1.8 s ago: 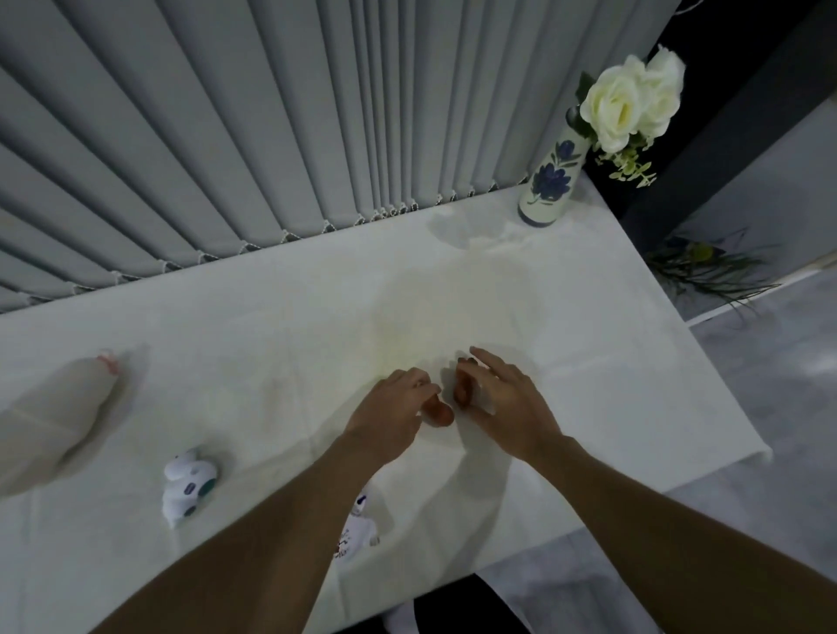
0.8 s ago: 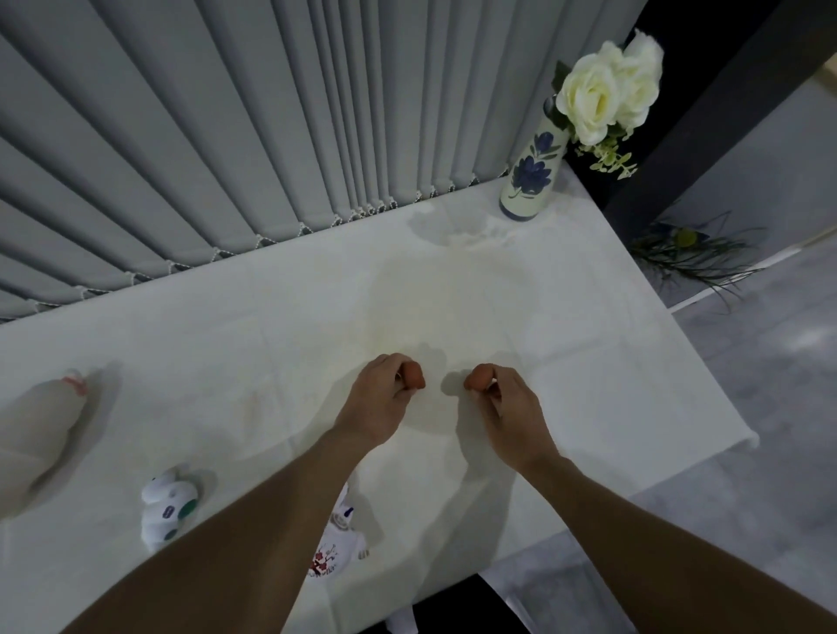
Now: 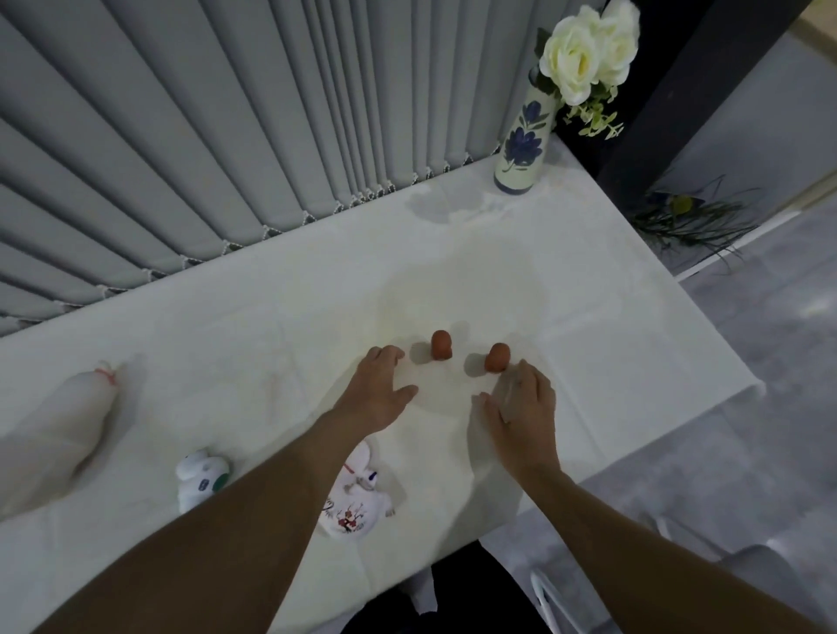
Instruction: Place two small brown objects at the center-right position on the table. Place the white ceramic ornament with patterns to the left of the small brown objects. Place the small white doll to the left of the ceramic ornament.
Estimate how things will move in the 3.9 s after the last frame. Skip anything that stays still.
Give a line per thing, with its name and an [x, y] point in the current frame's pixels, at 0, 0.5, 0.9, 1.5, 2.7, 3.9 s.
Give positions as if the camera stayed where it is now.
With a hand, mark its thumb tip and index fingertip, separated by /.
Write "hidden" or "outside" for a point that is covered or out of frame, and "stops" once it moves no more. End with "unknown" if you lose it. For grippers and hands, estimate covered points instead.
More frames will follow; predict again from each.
patterned white ceramic cat ornament: [353, 497] [345, 492] [361, 425] [373, 408] stops
small white spotted doll: [201, 480] [201, 480] [201, 480] [201, 480] [180, 498] [161, 511]
large white doll with pink flowers: [50, 442] [50, 442] [50, 442] [50, 442] [50, 442] [77, 429]
left hand: [416, 386]/[402, 356] [364, 467]/[341, 447] [357, 416]/[340, 397] [359, 423]/[349, 387] [197, 506]/[168, 501] [47, 490]/outside
right hand: [483, 396]/[508, 375] [424, 447]/[480, 405] [423, 448]/[478, 406] [423, 448]/[473, 408] [284, 515]/[307, 445] [48, 406]/[84, 381]

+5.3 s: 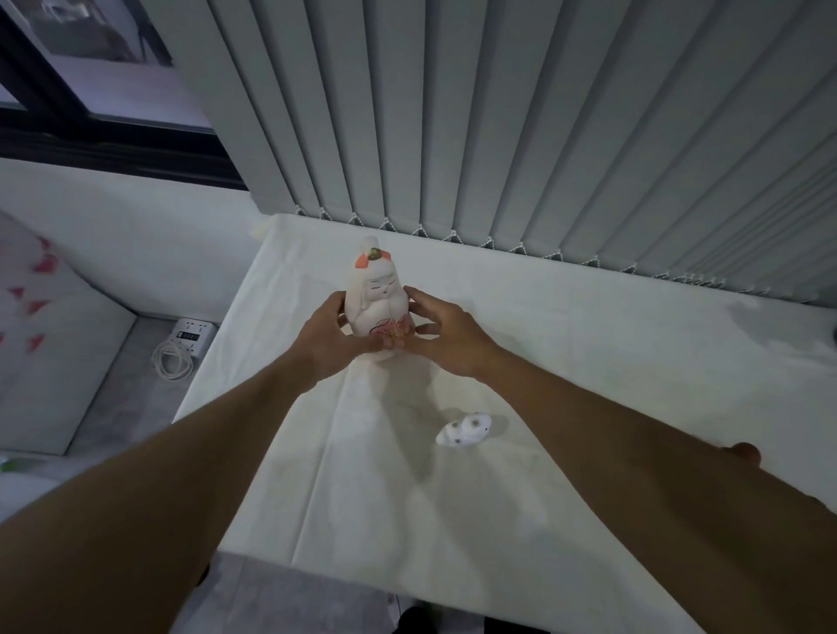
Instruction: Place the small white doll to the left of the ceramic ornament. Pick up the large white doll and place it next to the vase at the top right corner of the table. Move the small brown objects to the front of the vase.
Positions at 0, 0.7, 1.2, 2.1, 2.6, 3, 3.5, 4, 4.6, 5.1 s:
small brown figurine: [743, 455] [743, 455] [743, 455] [743, 455] [743, 455] [743, 455] [751, 450] [759, 445] [822, 374] [833, 364]
small brown figurine: [797, 509] [797, 509] [797, 509] [797, 509] [797, 509] [797, 509] [797, 509] [819, 492] outside outside
large white doll with pink flowers: [378, 301] [391, 309] [562, 278] outside outside outside stops
left hand: [392, 343]/[368, 303] [400, 338]/[381, 296] [569, 322]/[555, 268] outside outside outside [801, 476]/[796, 444] [742, 447]/[762, 456] [814, 387]/[823, 377] [826, 374]/[836, 362]
right hand: [386, 343]/[395, 293] [398, 366]/[403, 304] [549, 346]/[572, 285] [806, 333]/outside [811, 329]/outside outside [835, 470]/[833, 451] [804, 500]/[809, 498] outside outside

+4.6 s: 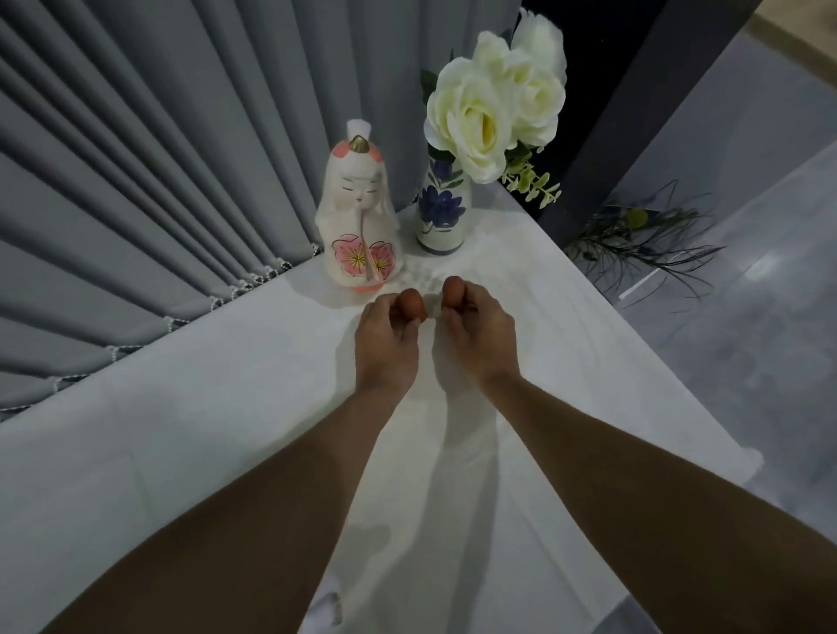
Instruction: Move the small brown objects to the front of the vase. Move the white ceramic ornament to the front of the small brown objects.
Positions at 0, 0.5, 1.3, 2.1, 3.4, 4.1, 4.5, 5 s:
small brown figurine: [411, 305] [416, 284] stops
patterned white ceramic cat ornament: [323, 607] [323, 607] [323, 607] [315, 578] [390, 326] [386, 329] [378, 336] [378, 336]
left hand: [412, 324]/[412, 309] [415, 301]/[415, 282] [408, 374]/[387, 342] outside/[304, 562] [405, 355]/[376, 315] [398, 365]/[356, 304] [286, 463]/[245, 393] outside
right hand: [455, 314]/[449, 305] [461, 300]/[459, 281] [436, 371]/[473, 332] [383, 544]/[420, 468] [422, 396]/[453, 345] [424, 398]/[456, 346] [320, 490]/[344, 421] [179, 614]/[211, 514]

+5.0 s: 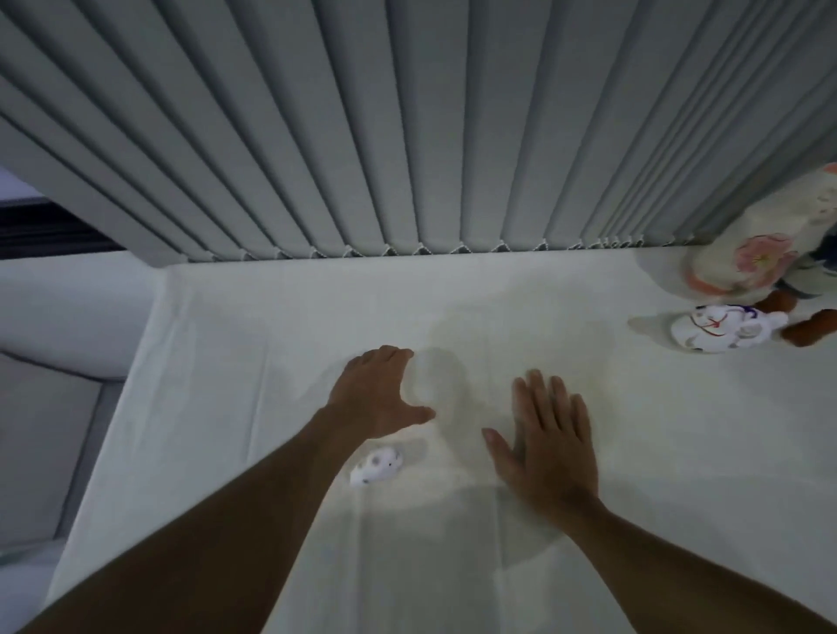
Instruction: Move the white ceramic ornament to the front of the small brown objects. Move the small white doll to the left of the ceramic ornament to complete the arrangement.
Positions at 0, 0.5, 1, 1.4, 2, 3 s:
small white spotted doll: [377, 467] [365, 465] [435, 396] [548, 344] [650, 300] [658, 298]
left hand: [438, 411]/[411, 350] [374, 481]/[387, 435] [430, 398]/[438, 382] [546, 353]/[554, 330] [634, 305]/[677, 275] [618, 325]/[633, 254]
right hand: [493, 429]/[524, 382] [487, 431]/[518, 385] [490, 428]/[516, 386] [656, 390]/[711, 377] [665, 379]/[724, 367] [678, 374]/[732, 362]

